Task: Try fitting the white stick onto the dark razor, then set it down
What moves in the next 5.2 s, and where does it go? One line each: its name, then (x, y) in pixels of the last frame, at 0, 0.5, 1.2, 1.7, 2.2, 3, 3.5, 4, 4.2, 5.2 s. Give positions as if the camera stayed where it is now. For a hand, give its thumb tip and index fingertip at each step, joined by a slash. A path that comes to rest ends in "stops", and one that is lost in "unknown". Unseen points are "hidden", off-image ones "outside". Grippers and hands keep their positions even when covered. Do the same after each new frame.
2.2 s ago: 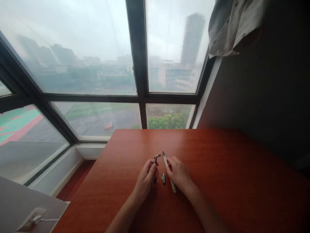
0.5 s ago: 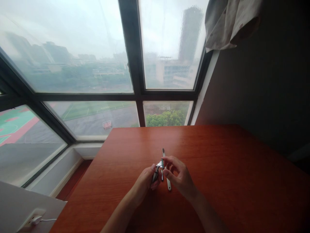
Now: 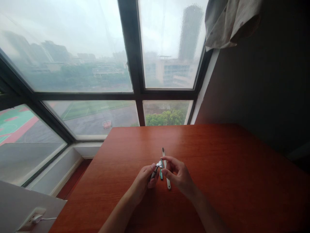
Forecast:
dark razor handle: (155, 172) (154, 172) (152, 169) (152, 169) (152, 169) (152, 169) (151, 168) stops
white stick-like toothbrush: (166, 168) (166, 168) (166, 168) (166, 168) (166, 168) (166, 168) (166, 168) (167, 165) (169, 162) (170, 163)
black and teal razor cartridge: (162, 164) (163, 165) (174, 159) (170, 162) (169, 161) stops
left hand: (156, 164)/(157, 179) (156, 164)/(156, 179) (152, 159)/(152, 176) (152, 160)/(154, 175) (152, 160)/(154, 176) (152, 160)/(154, 175) (151, 159)/(153, 175) (150, 159)/(154, 168) stops
right hand: (163, 170)/(160, 160) (162, 171)/(161, 160) (175, 163)/(174, 155) (172, 166)/(169, 159) (171, 166)/(169, 158) (170, 165)/(169, 157) (166, 168)/(169, 170) (168, 170)/(169, 172) (171, 167)/(171, 170) (174, 165)/(168, 170)

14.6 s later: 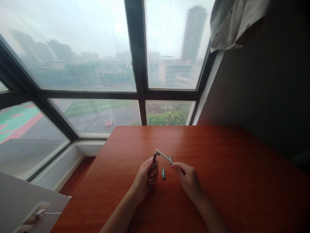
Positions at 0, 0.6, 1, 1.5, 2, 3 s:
white stick-like toothbrush: (172, 162) (172, 163) (172, 161) (174, 164) (180, 163) (179, 166)
right hand: (175, 165)/(171, 169) (175, 165)/(172, 169) (175, 164)/(173, 167) (177, 165)/(174, 166) (184, 166)/(179, 161) (179, 169)/(179, 168)

